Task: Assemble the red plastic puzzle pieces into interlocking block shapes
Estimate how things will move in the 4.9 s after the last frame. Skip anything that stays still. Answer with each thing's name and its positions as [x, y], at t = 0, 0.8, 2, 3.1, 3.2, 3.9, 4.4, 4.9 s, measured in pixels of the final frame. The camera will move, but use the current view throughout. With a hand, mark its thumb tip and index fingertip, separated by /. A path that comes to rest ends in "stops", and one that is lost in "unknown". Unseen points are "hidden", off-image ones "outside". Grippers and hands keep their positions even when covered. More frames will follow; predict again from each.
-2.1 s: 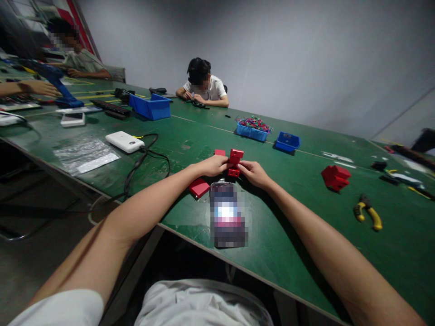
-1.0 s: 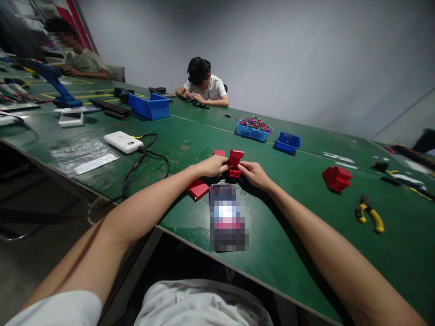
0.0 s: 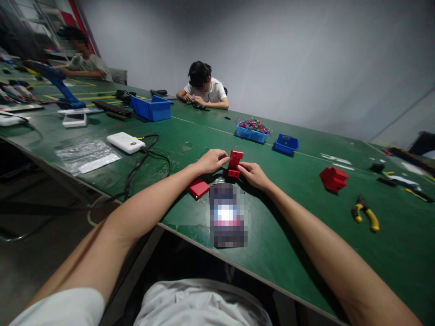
red interlocking puzzle block assembly: [235, 164] [234, 164] [225, 160] stops
flat red puzzle piece: [222, 158] [225, 163] [237, 166] [245, 164] [245, 164] [242, 161] [244, 165] [247, 164]
left hand: [229, 160]/[228, 161] [225, 168]/[228, 157] [227, 165]/[229, 164] stops
right hand: [237, 167]/[231, 166] [237, 167]/[231, 166] [234, 171]/[235, 163] [250, 153]/[244, 164] [250, 154]/[246, 165] [242, 165]/[242, 157] [248, 154]/[243, 164] [251, 153]/[244, 163]

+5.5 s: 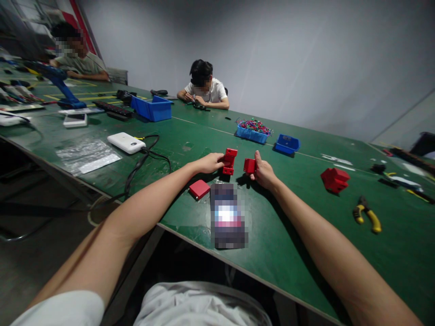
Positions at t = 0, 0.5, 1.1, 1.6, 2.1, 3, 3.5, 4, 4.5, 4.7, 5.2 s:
flat red puzzle piece: [249, 166] [244, 165] [238, 162] [241, 161] [241, 160] [236, 161] [236, 161] [236, 163] [240, 161] [240, 159] [249, 156]
right hand: [256, 150]/[248, 167] [248, 155]/[242, 161] [243, 159]/[244, 153] [241, 165]/[241, 155] [241, 167]/[237, 157] [239, 167]/[234, 157] [242, 167]/[236, 162] [242, 169]/[237, 165] [242, 167]/[244, 159] [245, 164]/[241, 155] [245, 159]/[251, 151]

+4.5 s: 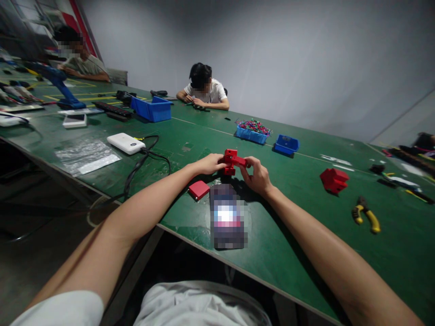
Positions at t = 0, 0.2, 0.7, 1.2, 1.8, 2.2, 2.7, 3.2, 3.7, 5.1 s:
flat red puzzle piece: [239, 161] [240, 159] [248, 156] [248, 163] [243, 165] [237, 165] stops
right hand: [242, 168]/[243, 159] [244, 165]/[241, 155] [244, 159]/[250, 151] [253, 153]/[248, 161] [249, 152]/[244, 165] [241, 163]/[240, 170] [241, 166]/[242, 170] [243, 163]/[245, 167] [239, 164]/[243, 168] [239, 164]/[234, 164]

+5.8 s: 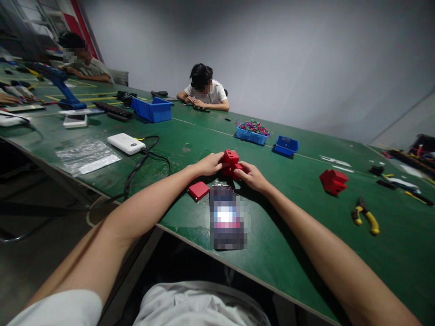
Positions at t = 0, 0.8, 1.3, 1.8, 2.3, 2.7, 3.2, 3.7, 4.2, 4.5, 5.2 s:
flat red puzzle piece: [198, 190] [198, 190] [198, 190] [198, 190] [198, 190] [198, 190] [195, 191] [188, 184] [185, 188] [192, 184] [208, 167]
left hand: [225, 165]/[230, 161] [226, 166]/[232, 161] [228, 165]/[232, 162] [232, 165]/[234, 168] [240, 170]/[238, 169] [236, 175]/[237, 170] [205, 200]/[216, 183] [200, 188]/[197, 178] [195, 195]/[203, 182] [203, 182]/[208, 173] [210, 172]/[211, 163]
right hand: [234, 171]/[231, 170] [236, 168]/[232, 168] [233, 173]/[230, 167] [234, 170]/[232, 163] [230, 176]/[228, 164] [230, 179]/[229, 165] [232, 172]/[230, 168] stops

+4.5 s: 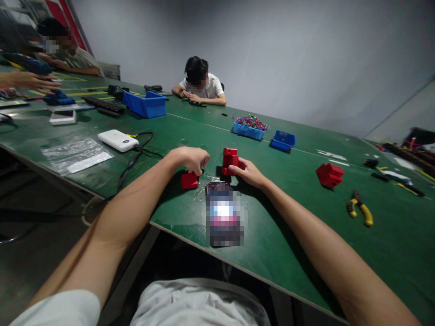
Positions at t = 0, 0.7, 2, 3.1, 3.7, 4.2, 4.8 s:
flat red puzzle piece: [189, 181] [206, 163] [221, 161] [222, 162] [222, 162] hidden hidden
left hand: [200, 179]/[205, 170] [207, 168]/[208, 159] [233, 152]/[232, 154] [229, 159]/[229, 156] [229, 160]/[229, 159] [228, 160]/[229, 160] [225, 162]/[228, 161]
right hand: [230, 168]/[227, 164] [230, 167]/[227, 164] [237, 157]/[230, 163] [241, 158]/[243, 159] [241, 163]/[242, 162] [238, 163]/[241, 163] [236, 164]/[240, 164]

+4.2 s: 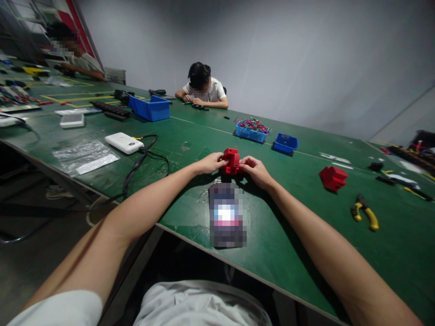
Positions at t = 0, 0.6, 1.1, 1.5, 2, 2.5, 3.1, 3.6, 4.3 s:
right hand: [239, 165]/[242, 165] [238, 166]/[242, 166] [242, 159]/[242, 164] [241, 160]/[241, 164] [240, 161]/[241, 163] [238, 165]/[242, 162] [238, 165]/[243, 163] [239, 164]/[243, 164] [244, 157]/[246, 158]

